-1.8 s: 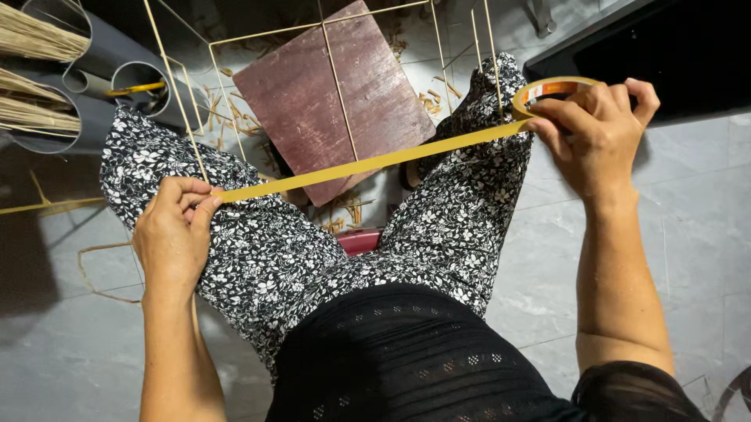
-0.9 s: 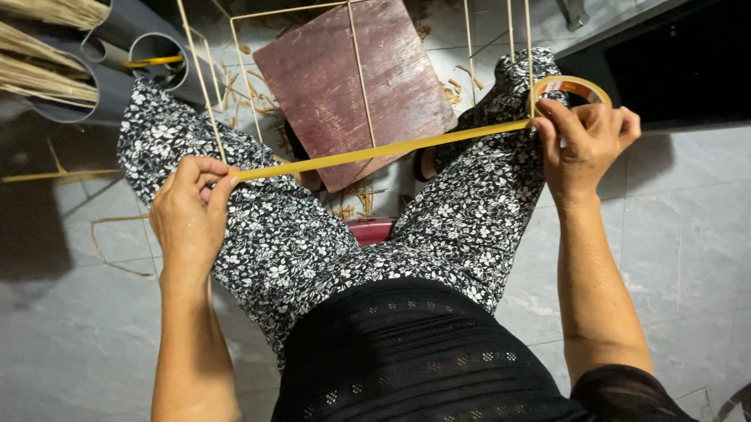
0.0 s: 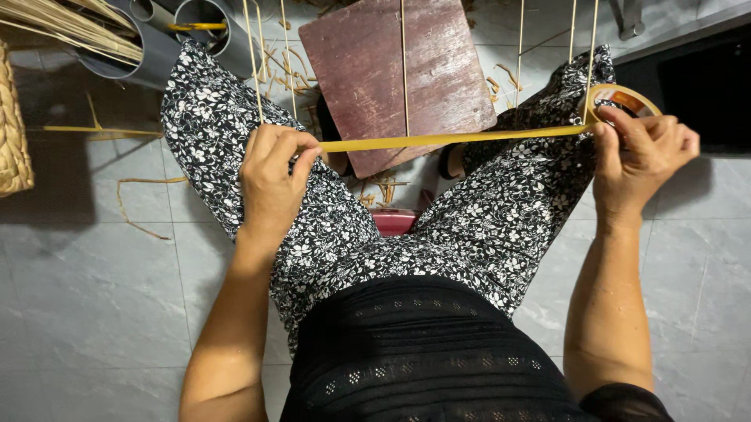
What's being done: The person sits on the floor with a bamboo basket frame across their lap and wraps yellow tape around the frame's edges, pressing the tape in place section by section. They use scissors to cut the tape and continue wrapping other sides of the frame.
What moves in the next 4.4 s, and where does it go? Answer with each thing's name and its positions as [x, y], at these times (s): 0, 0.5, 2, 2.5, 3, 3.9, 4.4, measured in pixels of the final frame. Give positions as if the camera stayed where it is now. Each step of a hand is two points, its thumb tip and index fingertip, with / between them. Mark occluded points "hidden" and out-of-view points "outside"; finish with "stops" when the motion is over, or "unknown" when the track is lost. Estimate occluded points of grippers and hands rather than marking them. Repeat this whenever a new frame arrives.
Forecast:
rectangular wire basket frame: [408, 61] [407, 61] [405, 53] [407, 42] [403, 37] [391, 19] [416, 13]
roll of yellow tape: [620, 110] [626, 121] [608, 95] [608, 87] [602, 83] [586, 74] [609, 58]
left hand: [318, 149]/[310, 145] [310, 150]/[302, 146] [336, 145]/[330, 141] [412, 135]/[419, 118] [437, 134]/[441, 107] [529, 108]/[526, 105] [583, 81]/[576, 76]
right hand: [598, 129]/[603, 118] [595, 141]/[610, 123] [583, 116]/[592, 101] [584, 108]/[594, 94] [575, 103]/[583, 101] [557, 89]/[566, 89] [586, 74]/[591, 76]

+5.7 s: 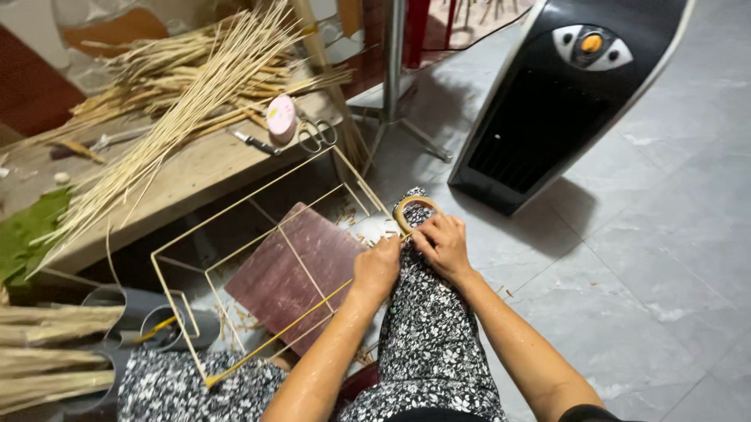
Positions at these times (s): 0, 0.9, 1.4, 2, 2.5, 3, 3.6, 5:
rectangular wire basket frame: [279, 264] [226, 260] [303, 284] [305, 303] [311, 311] [308, 312] [313, 316] [334, 269]
roll of yellow tape: [418, 216] [317, 250] [415, 383] [358, 384] [430, 370] [533, 212] [464, 226] [425, 216]
left hand: [398, 245]/[396, 244] [311, 293]/[299, 295] outside/[349, 417] [311, 409]/[305, 394] outside/[318, 407] outside outside [396, 282]/[389, 278]
right hand: [412, 237]/[417, 232] [334, 283]/[346, 252] [440, 410]/[420, 370] [369, 407]/[363, 374] [484, 416]/[438, 369] [550, 231]/[537, 200] [461, 239]/[468, 225] [465, 207]/[458, 216]

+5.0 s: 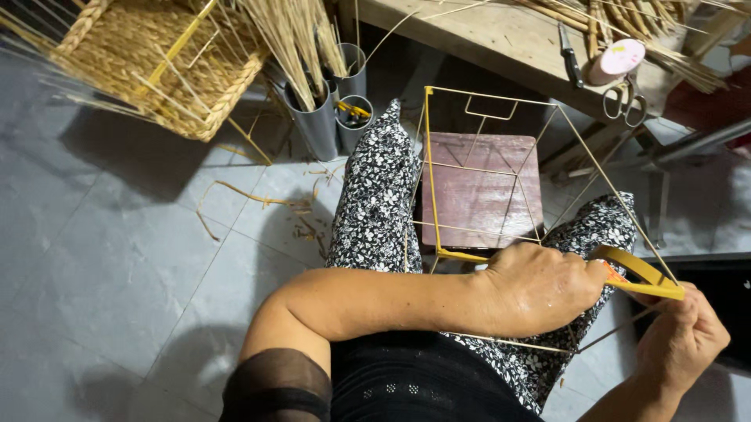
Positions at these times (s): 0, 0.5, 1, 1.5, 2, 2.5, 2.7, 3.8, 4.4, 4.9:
rectangular wire basket frame: [516, 217] [516, 209] [513, 211] [498, 225] [498, 238] [528, 242] [535, 236] [507, 249] [480, 251] [463, 249]
roll of yellow tape: [628, 270] [631, 278] [635, 288] [639, 300] [603, 280] [520, 219] [483, 203] [529, 272] outside [748, 293]
left hand: [586, 283]/[577, 274] [665, 298]/[668, 296] [653, 272]/[651, 259] [628, 302]/[648, 284] [577, 312]/[542, 294] [483, 181]/[472, 182] [444, 162]/[447, 160] [383, 220]/[384, 208] [343, 207]/[343, 208] [321, 199]/[324, 201]
right hand: [685, 307]/[655, 303] [681, 303]/[649, 284] [659, 290]/[631, 269] [636, 317]/[621, 296] [584, 258]/[621, 212] [549, 222]/[558, 215] [513, 214]/[522, 206] [558, 328]/[538, 275] outside [711, 281]/[732, 282]

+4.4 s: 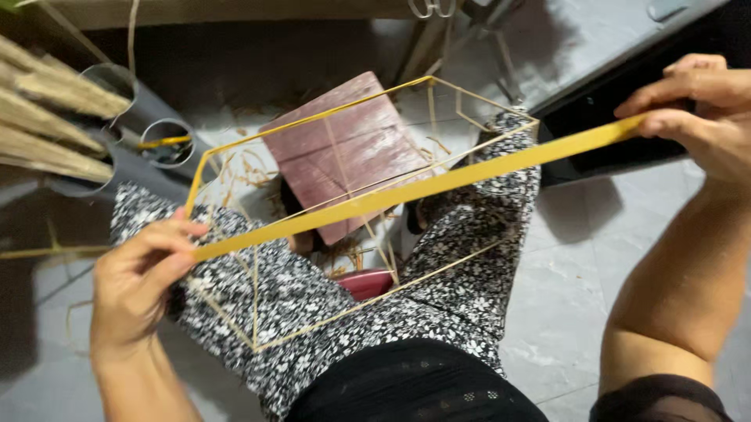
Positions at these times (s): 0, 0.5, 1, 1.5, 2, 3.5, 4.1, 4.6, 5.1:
rectangular wire basket frame: [358, 205] [344, 210] [351, 205] [354, 201] [357, 201] [354, 200] [354, 197] [348, 192] [342, 193]
roll of yellow tape: [669, 117] [572, 113] [533, 110] [549, 123] [639, 139] [532, 122] [518, 125] [504, 126] [496, 128]
left hand: [188, 255]/[189, 255] [155, 263]/[163, 261] [162, 262]/[168, 258] [175, 248]/[183, 248] [178, 249]/[184, 247] [180, 248]/[189, 239] [200, 235]/[189, 242] [309, 197]/[295, 204] [362, 174]/[350, 182]
right hand: [631, 126]/[630, 113] [544, 119]/[558, 110] [531, 121]/[528, 99] [552, 117]/[542, 96] [573, 117]/[564, 96] [534, 119]/[525, 104] [522, 113]/[519, 109] [511, 111]/[507, 105] [505, 114]/[499, 111]

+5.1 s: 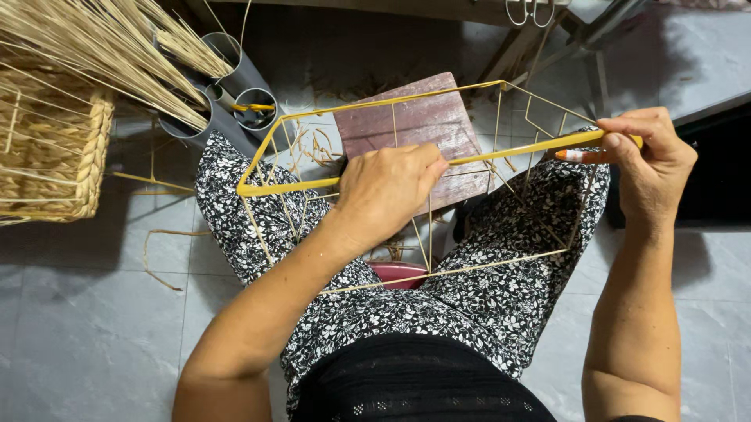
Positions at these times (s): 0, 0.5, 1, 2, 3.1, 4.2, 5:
rectangular wire basket frame: [417, 182] [413, 183] [420, 183] [431, 175] [457, 213] [441, 192] [431, 197]
roll of yellow tape: [594, 147] [581, 148] [598, 146] [575, 139] [513, 284] [408, 283] [691, 276]
left hand: [443, 166]/[428, 172] [508, 157]/[500, 156] [589, 137]/[579, 126] [519, 147]/[512, 127] [483, 286]/[458, 259] [333, 260]/[335, 236] [317, 268]/[312, 256]
right hand: [608, 133]/[602, 129] [603, 137]/[594, 131] [614, 130]/[609, 126] [619, 126]/[613, 122] [557, 281]/[572, 258] [413, 335]/[424, 287] [682, 294]/[695, 264]

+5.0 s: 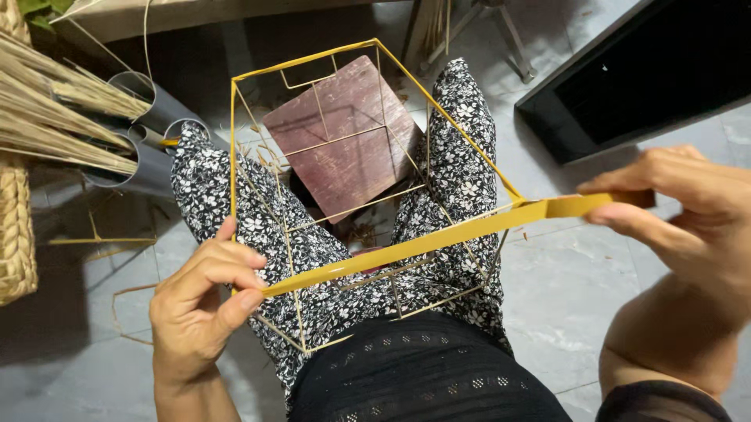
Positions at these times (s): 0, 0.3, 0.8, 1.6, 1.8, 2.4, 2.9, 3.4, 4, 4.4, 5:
rectangular wire basket frame: [358, 193] [357, 197] [359, 194] [357, 191] [357, 192] [363, 189] [385, 159] [374, 124] [367, 123] [356, 102] [348, 135]
roll of yellow tape: [601, 203] [597, 208] [583, 203] [532, 192] [529, 188] [516, 179] [505, 152] [491, 112] [471, 57] [459, 21] [391, 95]
left hand: [262, 292]/[255, 282] [253, 296]/[246, 292] [256, 292]/[249, 286] [298, 274]/[284, 272] [299, 265]/[285, 263] [376, 240]/[357, 241] [453, 183]/[444, 177] [516, 134]/[516, 122] [498, 112]/[486, 105] [419, 44]/[413, 57] [317, 140]/[332, 150]
right hand: [597, 221]/[602, 191] [571, 223]/[585, 190] [543, 214]/[564, 187] [503, 206]/[514, 182] [498, 203]/[512, 185] [498, 188]/[512, 172] [497, 137]/[501, 125] [483, 115]/[484, 100] [473, 87]/[471, 67] [456, 46]/[446, 20] [396, 118]/[388, 80]

